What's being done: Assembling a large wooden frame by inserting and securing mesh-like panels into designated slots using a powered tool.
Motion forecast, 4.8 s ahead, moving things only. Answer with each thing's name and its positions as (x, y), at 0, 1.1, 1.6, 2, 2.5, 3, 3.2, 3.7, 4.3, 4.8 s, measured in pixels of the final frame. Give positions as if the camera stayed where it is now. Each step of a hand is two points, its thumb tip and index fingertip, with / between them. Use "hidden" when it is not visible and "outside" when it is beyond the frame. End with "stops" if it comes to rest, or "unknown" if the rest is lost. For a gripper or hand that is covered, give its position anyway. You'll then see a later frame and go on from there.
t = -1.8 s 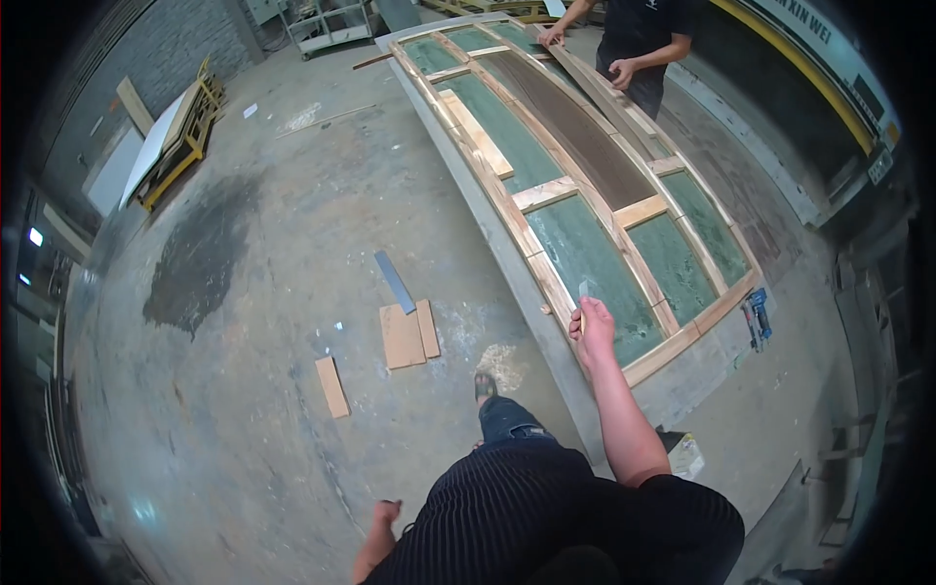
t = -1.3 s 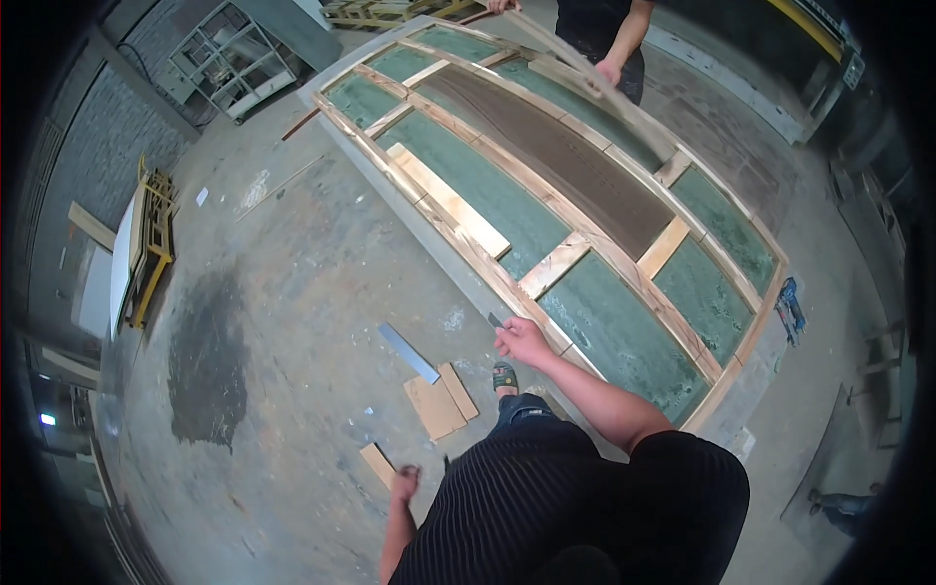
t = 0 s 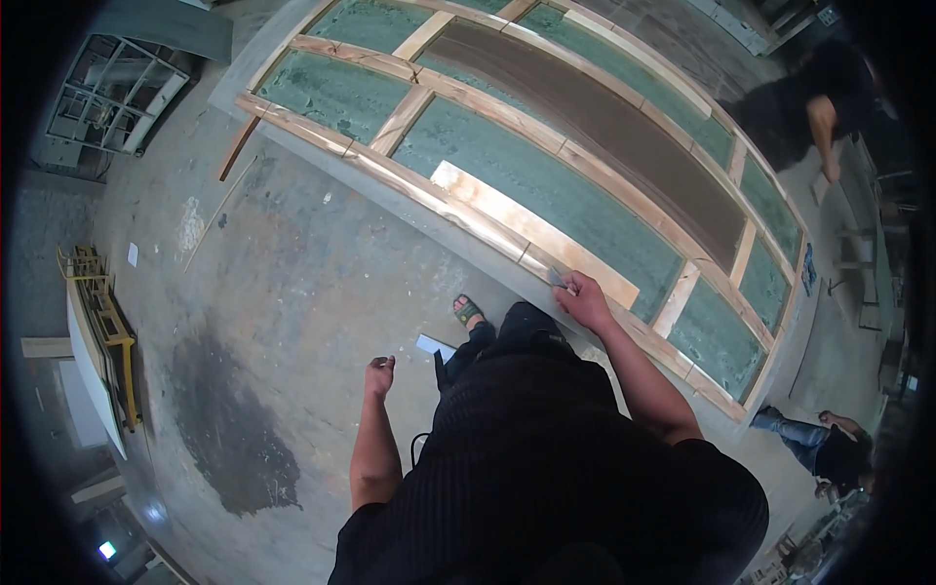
small blade with yellow taped handle: (559, 279) (481, 197) (417, 251) (367, 296) (308, 387) (291, 393) (292, 390) (281, 323) (292, 274) (245, 84)
left hand: (394, 355)/(390, 359) (362, 205)/(363, 205) (349, 194)/(367, 171) (346, 197)/(364, 176) (320, 236)/(334, 218) (266, 251)/(271, 235) (269, 263)/(278, 247) (267, 315)/(283, 308) (278, 267)/(284, 266) (244, 92)/(247, 95)
right hand: (555, 289)/(560, 287) (474, 207)/(472, 210) (376, 242)/(377, 247) (360, 300)/(358, 301) (304, 386)/(301, 385) (288, 391)/(288, 390) (292, 388)/(291, 388) (288, 327)/(288, 330) (295, 290)/(295, 290) (312, 307)/(314, 307)

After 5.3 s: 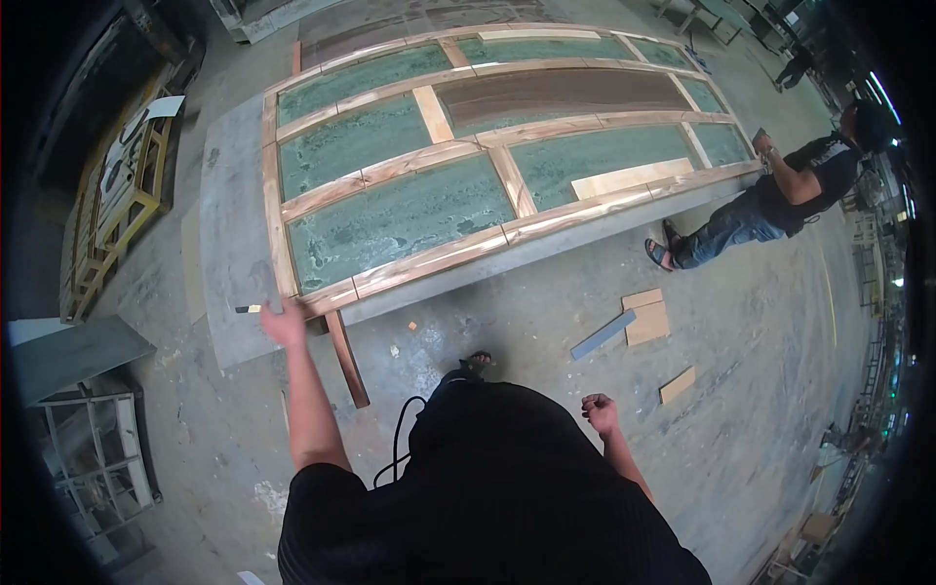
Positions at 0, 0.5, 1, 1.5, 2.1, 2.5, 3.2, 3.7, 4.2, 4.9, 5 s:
left hand: (282, 296)/(265, 300) (409, 291)/(387, 267) (470, 229)/(461, 216) (475, 134)/(473, 134) (486, 123)/(488, 118) (485, 123)/(485, 124) (484, 124)/(484, 124) (493, 132)/(492, 132) stops
right hand: (583, 400)/(582, 400) (565, 412)/(566, 414) (567, 386)/(567, 387) (616, 232)/(618, 235) (604, 185)/(603, 184) (583, 157)/(582, 156) (584, 171)/(583, 169) (577, 162)/(576, 160) (542, 130)/(541, 124) stops

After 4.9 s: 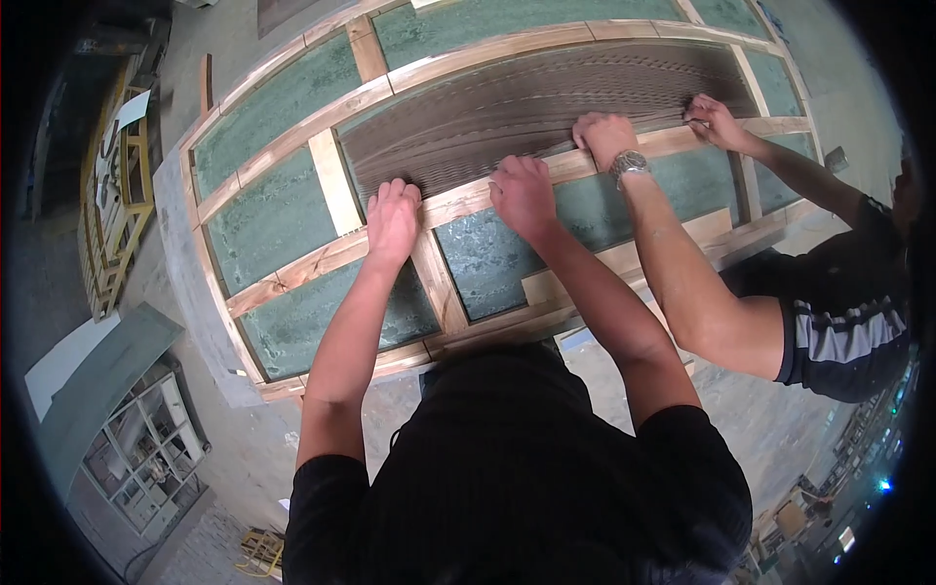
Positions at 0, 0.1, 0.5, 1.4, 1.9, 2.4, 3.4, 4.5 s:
left hand: (416, 203)/(414, 201) (416, 202)/(415, 200) (415, 202)/(414, 201) (416, 214)/(414, 207) (400, 212)/(391, 199) (395, 204)/(389, 189) (394, 234)/(386, 227) (395, 242)/(389, 236)
right hand: (494, 183)/(497, 184) (494, 184)/(498, 183) (486, 185)/(488, 179) (488, 186)/(489, 182) (490, 184)/(491, 181) (491, 166)/(488, 166) (504, 191)/(505, 192) (525, 163)/(523, 178)

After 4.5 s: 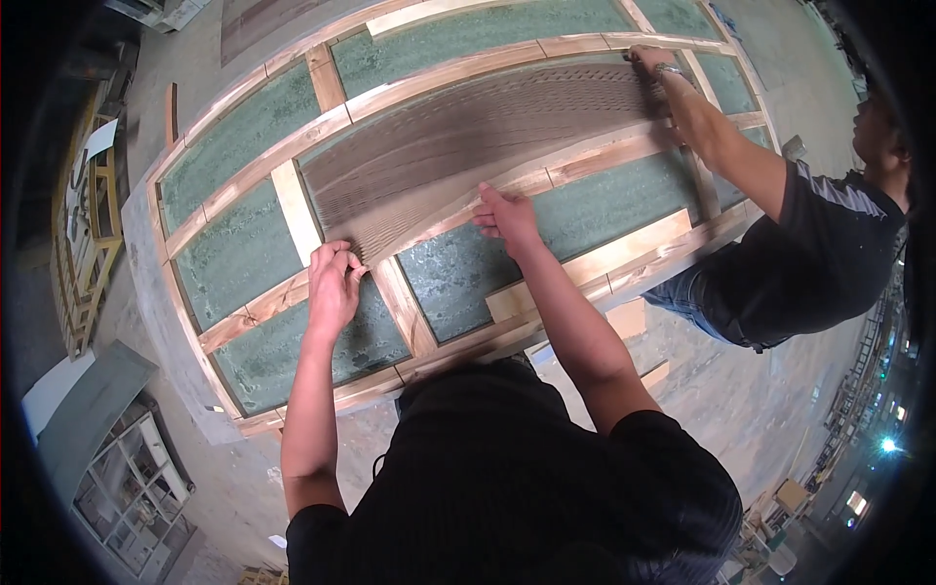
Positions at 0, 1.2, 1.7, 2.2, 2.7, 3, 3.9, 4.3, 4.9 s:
brown honeycomb paper panel: (490, 142) (486, 157) (486, 153) (466, 136) (482, 142) (511, 129) (605, 197) (605, 197) (537, 309)
left hand: (359, 270)/(352, 265) (377, 288)/(371, 285) (374, 283)/(367, 280) (349, 225)/(346, 221) (355, 243)/(353, 241) (357, 254)/(351, 245) (363, 342)/(357, 334) (376, 358)/(372, 351) (418, 375)/(395, 333)
right hand: (481, 184)/(480, 199) (501, 219)/(499, 226) (498, 212)/(493, 217) (443, 206)/(446, 197) (441, 213)/(441, 202) (446, 252)/(445, 239) (475, 373)/(477, 361) (494, 397)/(496, 390) (495, 403)/(501, 395)

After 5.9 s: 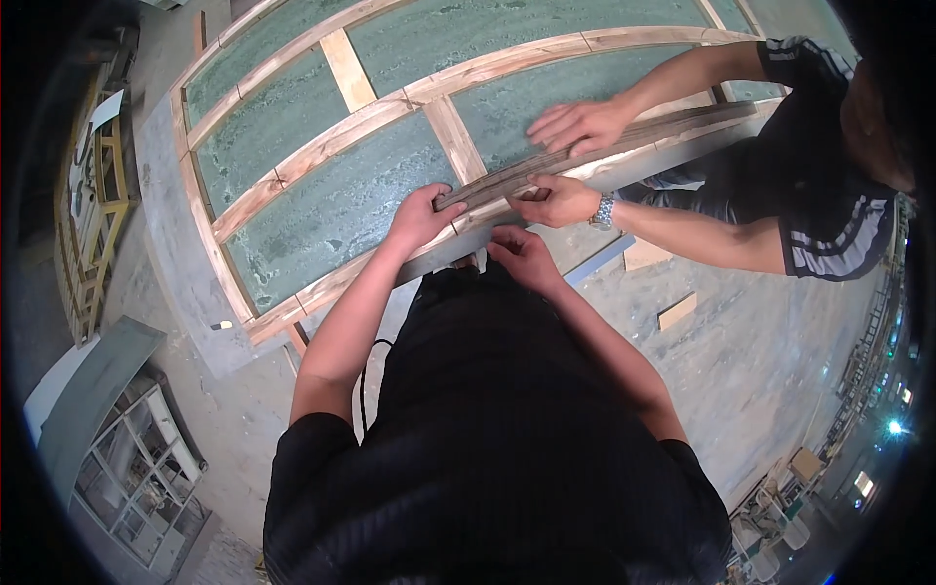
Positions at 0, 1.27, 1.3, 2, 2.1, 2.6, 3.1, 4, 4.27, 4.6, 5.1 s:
brown honeycomb paper panel: (607, 149) (620, 152) (620, 150) (599, 158) (594, 157) (582, 164) (655, 135) (647, 148) (579, 163) (487, 193) (531, 154)
left hand: (465, 208)/(451, 194) (491, 195)/(473, 186) (490, 193)/(472, 184) (475, 201)/(454, 192) (469, 201)/(448, 192) (508, 204)/(510, 211) (471, 178)/(474, 172) (411, 230)/(415, 225) (428, 241)/(434, 232) (441, 216)/(446, 219) (436, 228)/(448, 227)
right hand: (491, 248)/(490, 236) (538, 179)/(525, 163) (541, 178)/(526, 163) (515, 181)/(503, 171) (517, 187)/(504, 175) (523, 182)/(518, 169) (499, 177)/(487, 165) (439, 217)/(434, 214) (442, 224)/(434, 213) (359, 222)/(347, 211) (225, 332)/(216, 314)

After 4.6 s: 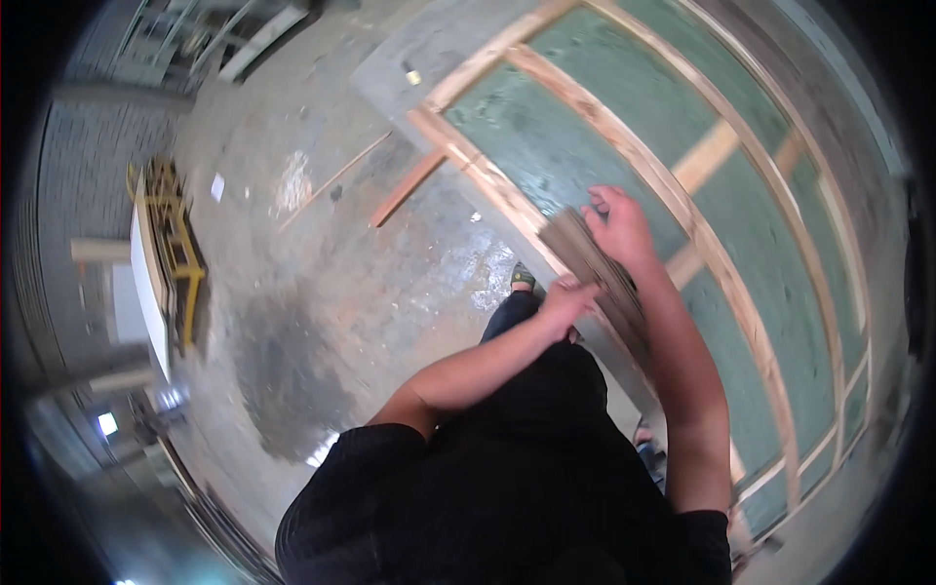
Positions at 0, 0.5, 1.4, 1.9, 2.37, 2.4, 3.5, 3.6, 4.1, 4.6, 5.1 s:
small blade with yellow taped handle: (411, 73) (411, 73) (496, 153) (564, 230) (560, 227) (560, 227) (545, 239) stops
brown honeycomb paper panel: (626, 314) (607, 297) (596, 298) (600, 310) (611, 326) stops
left hand: (602, 283)/(598, 288) (594, 285)/(594, 294) (580, 281)/(580, 290) (558, 268)/(553, 257) (535, 226)/(526, 234) (534, 229)/(527, 235) (522, 229)/(517, 229) stops
right hand: (583, 209)/(588, 193) (409, 78)/(424, 64) (420, 69)/(431, 67) (564, 227)/(566, 232) (561, 233)/(562, 231) (562, 232)/(563, 231) (536, 238)/(545, 235) stops

